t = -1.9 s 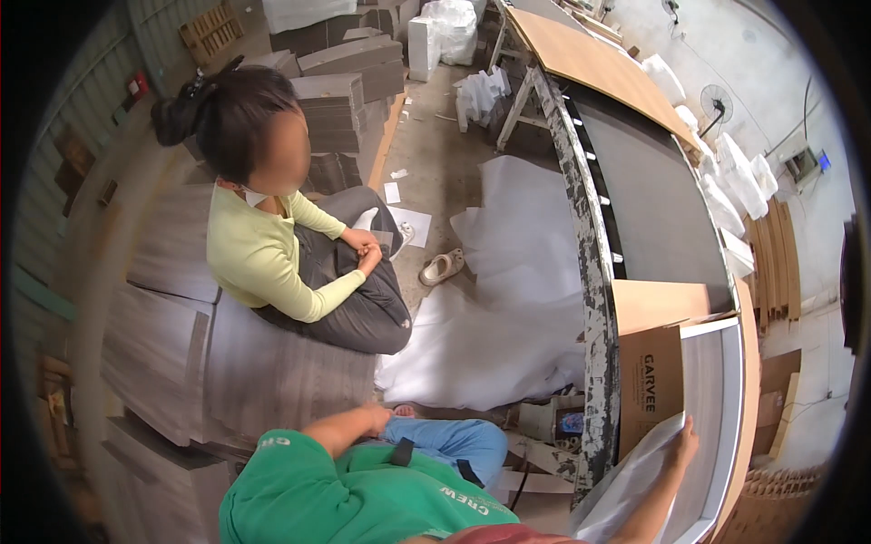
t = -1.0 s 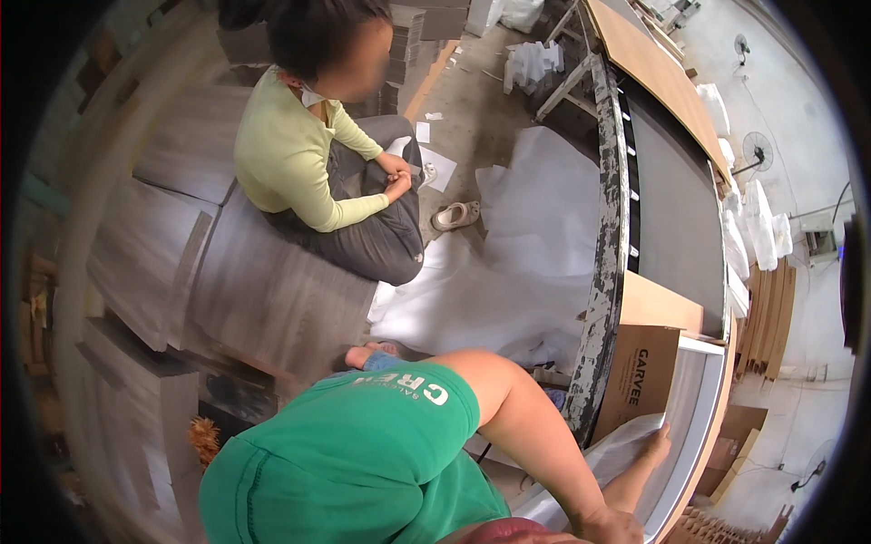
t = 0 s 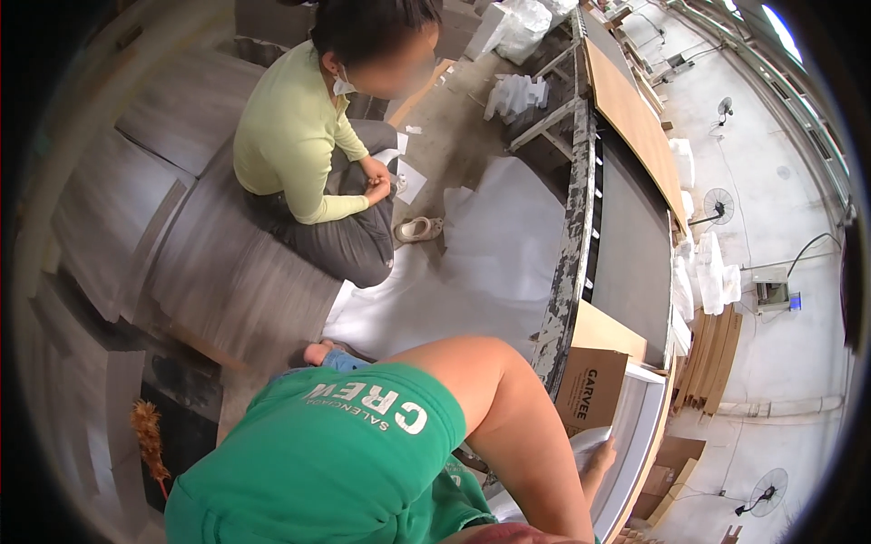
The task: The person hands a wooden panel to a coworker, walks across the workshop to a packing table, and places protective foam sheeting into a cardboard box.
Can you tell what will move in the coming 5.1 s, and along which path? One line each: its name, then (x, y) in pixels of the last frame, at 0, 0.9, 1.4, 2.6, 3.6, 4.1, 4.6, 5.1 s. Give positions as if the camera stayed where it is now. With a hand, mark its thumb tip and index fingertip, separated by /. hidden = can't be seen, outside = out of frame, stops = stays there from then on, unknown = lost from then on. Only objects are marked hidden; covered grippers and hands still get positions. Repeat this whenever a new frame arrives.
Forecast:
white translucent foam sheet: (587, 447) (567, 463) (539, 477) (538, 477) (533, 484) (528, 490) (523, 513) (522, 508)
left hand: outside outside (478, 438)/(491, 426) (319, 372)/(333, 349) (307, 371)/(313, 355) (302, 367)/(310, 354) (279, 358)/(281, 354) (292, 368)/(310, 356)

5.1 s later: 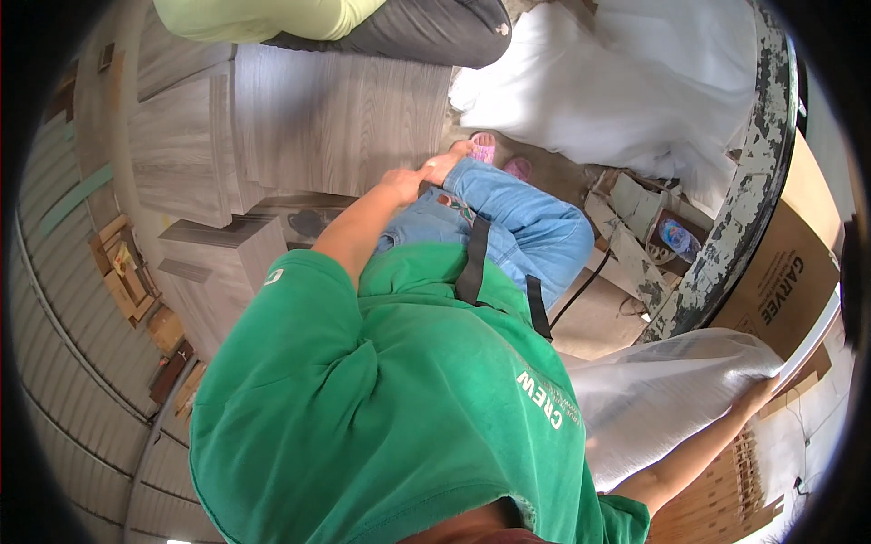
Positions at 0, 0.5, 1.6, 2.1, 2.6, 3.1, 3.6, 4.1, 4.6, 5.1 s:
white translucent foam sheet: (660, 394) (663, 390) (668, 375) (678, 366) (689, 344) (700, 343) (710, 324) (704, 318) (695, 323) (692, 329)
left hand: (410, 191)/(431, 168) (409, 183)/(431, 168) (372, 214)/(375, 208) (414, 185)/(418, 173) (408, 173)/(397, 168) (414, 163)/(412, 155) (323, 15)/(292, 7) (435, 162)/(429, 149) (421, 170)/(420, 159) (418, 170)/(419, 156)

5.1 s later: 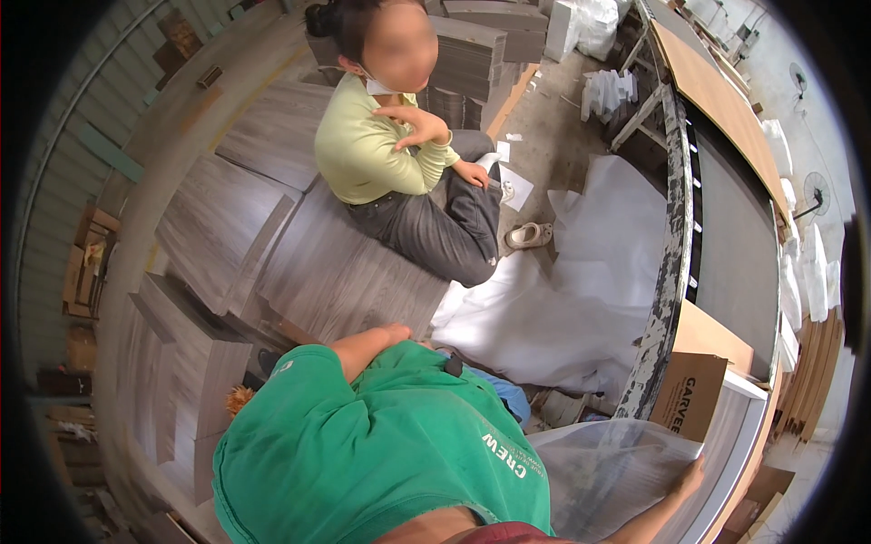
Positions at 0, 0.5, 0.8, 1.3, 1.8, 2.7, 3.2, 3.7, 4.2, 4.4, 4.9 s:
left hand: (408, 346)/(409, 338) (409, 347)/(409, 339) (410, 344)/(413, 332) (424, 221)/(398, 199) (429, 356)/(428, 348) (425, 348)/(423, 335) stops

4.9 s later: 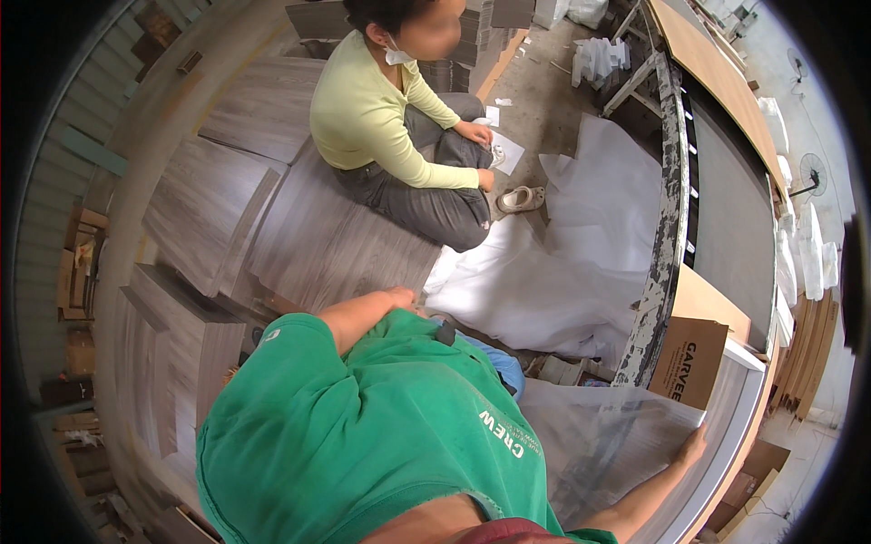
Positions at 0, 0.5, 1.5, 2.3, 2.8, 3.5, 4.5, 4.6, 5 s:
left hand: (415, 315)/(414, 301) (416, 315)/(413, 302) (415, 317)/(415, 304) (413, 320)/(412, 309) (465, 298)/(448, 283) (375, 317)/(367, 315) (412, 305)/(408, 295) unknown

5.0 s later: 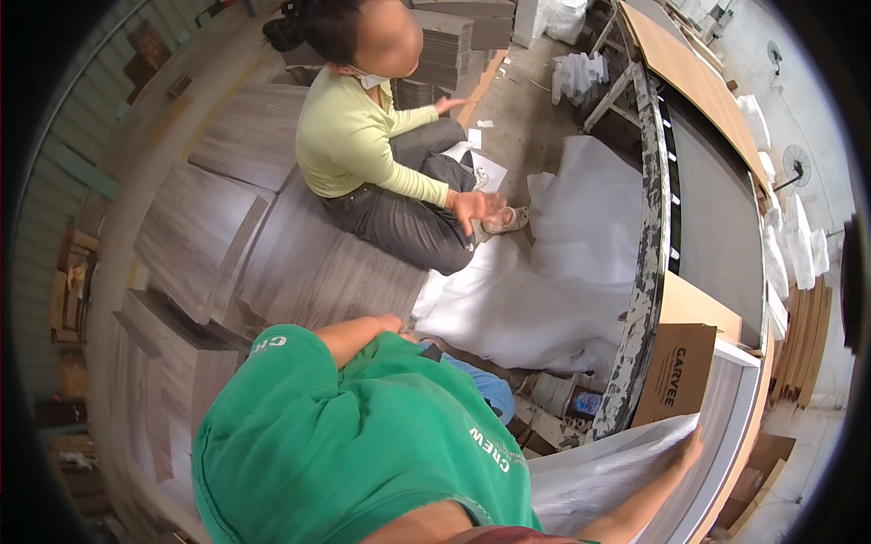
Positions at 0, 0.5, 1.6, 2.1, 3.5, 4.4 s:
white translucent foam sheet: (606, 469) (608, 473) (622, 482) (620, 480) (620, 472) (631, 459)

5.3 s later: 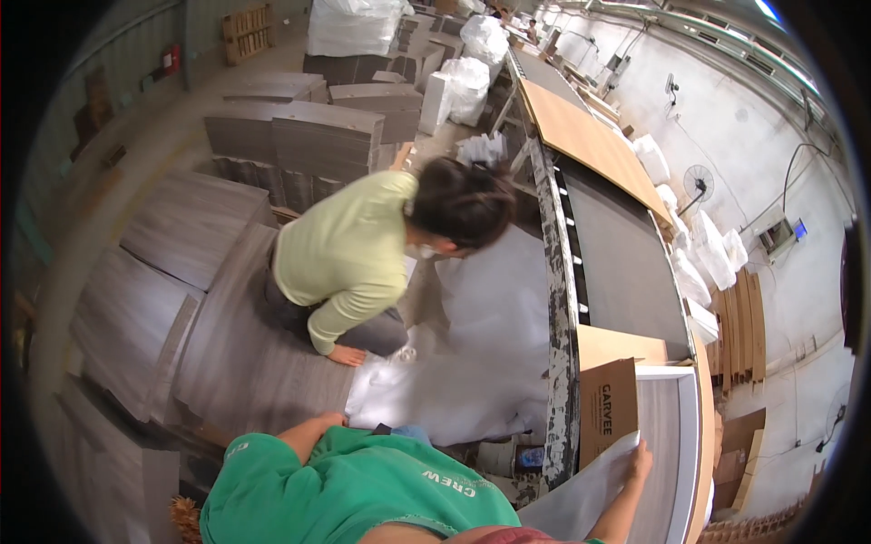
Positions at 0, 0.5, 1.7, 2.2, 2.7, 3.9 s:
white translucent foam sheet: (582, 498) (583, 492) (546, 513) outside (586, 516) (535, 518)
left hand: (344, 432)/(342, 428) (330, 442)/(326, 437) (321, 450)/(320, 446) (333, 465)/(333, 457) (356, 481)/(357, 469) (565, 506)/(558, 484)
right hand: (643, 441)/(636, 450) (640, 441)/(634, 453) (648, 476)/(654, 478) outside outside outside

